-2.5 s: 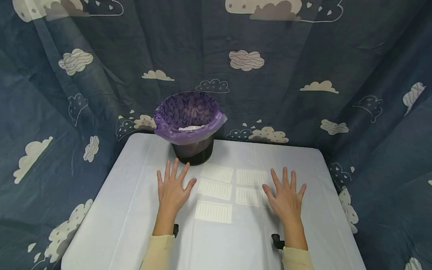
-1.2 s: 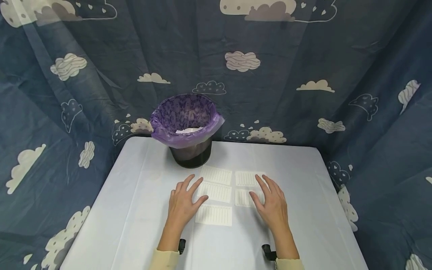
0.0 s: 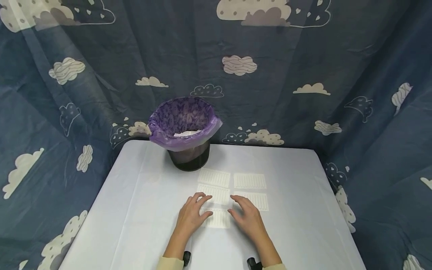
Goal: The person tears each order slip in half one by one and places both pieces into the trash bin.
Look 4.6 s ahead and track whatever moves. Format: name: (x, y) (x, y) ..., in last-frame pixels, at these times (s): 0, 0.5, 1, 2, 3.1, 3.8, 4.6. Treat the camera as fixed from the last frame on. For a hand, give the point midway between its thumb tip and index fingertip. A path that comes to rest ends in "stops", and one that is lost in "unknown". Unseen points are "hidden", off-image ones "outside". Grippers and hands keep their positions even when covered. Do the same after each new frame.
white paper order slip: (217, 219) (217, 219) (217, 219) (216, 216) (217, 220) (221, 207) (229, 189)
left hand: (218, 203) (221, 209) (221, 210) (221, 211) (221, 210) (227, 197) (233, 178)
right hand: (236, 203) (230, 208) (225, 211) (223, 211) (224, 210) (229, 199) (235, 179)

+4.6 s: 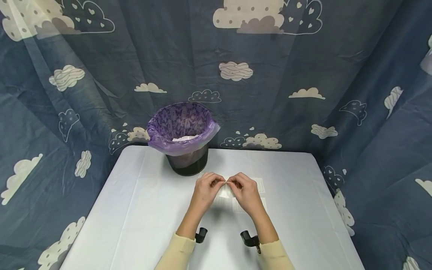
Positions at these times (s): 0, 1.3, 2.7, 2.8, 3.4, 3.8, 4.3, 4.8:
white paper order slip: (225, 191) (225, 187) (226, 187) (225, 187) (227, 185) (230, 184) (230, 185) (234, 184)
left hand: (231, 181) (231, 179) (229, 179) (229, 179) (228, 180) (226, 180) (220, 178) (216, 177)
right hand: (233, 182) (233, 180) (234, 179) (235, 179) (239, 177) (243, 177) stops

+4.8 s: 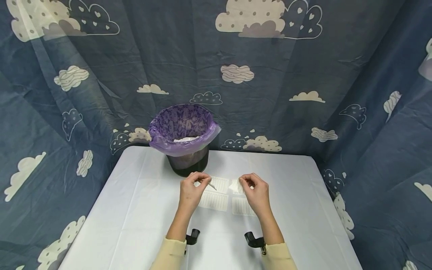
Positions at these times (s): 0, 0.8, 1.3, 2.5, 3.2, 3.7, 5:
white paper order slip: (234, 185) (219, 166) (203, 143) (186, 132) hidden hidden hidden
left hand: (216, 177) (207, 162) (195, 143) (185, 128) (186, 127) (196, 132) (219, 166)
right hand: (246, 178) (232, 158) (215, 135) (198, 126) (203, 123) (212, 128) (234, 173)

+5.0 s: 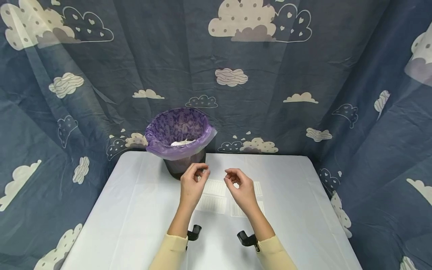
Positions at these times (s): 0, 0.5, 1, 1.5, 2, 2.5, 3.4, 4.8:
white paper order slip: (238, 209) (238, 209) (238, 209) (238, 209) (238, 209) (238, 209) (245, 205) (247, 208)
left hand: (215, 168) (229, 180) (235, 186) (242, 193) (248, 200) (251, 204) stops
right hand: (231, 174) (244, 186) (247, 193) (252, 197) (256, 201) stops

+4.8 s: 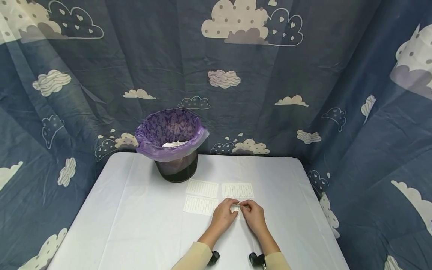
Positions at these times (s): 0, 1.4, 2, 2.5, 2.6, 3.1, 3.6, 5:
white paper order slip: (239, 211) (232, 208) (223, 202) (216, 198) stops
left hand: (244, 206) (238, 199) (230, 191) (224, 187) stops
right hand: (247, 204) (240, 199) (232, 192) (226, 188) stops

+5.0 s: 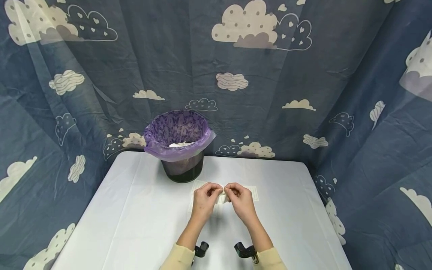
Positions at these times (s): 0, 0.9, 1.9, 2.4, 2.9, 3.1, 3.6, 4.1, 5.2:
white paper order slip: (223, 197) (224, 197) (228, 193) (230, 193) (234, 196) (234, 197) (228, 199) (220, 193) (195, 152)
left hand: (229, 188) (226, 187) (224, 187) (221, 185) (220, 185) (219, 185) (219, 185) (215, 181) (193, 149)
right hand: (231, 189) (235, 187) (240, 187) (243, 187) (245, 187) (245, 188) (237, 188) (231, 182) (208, 141)

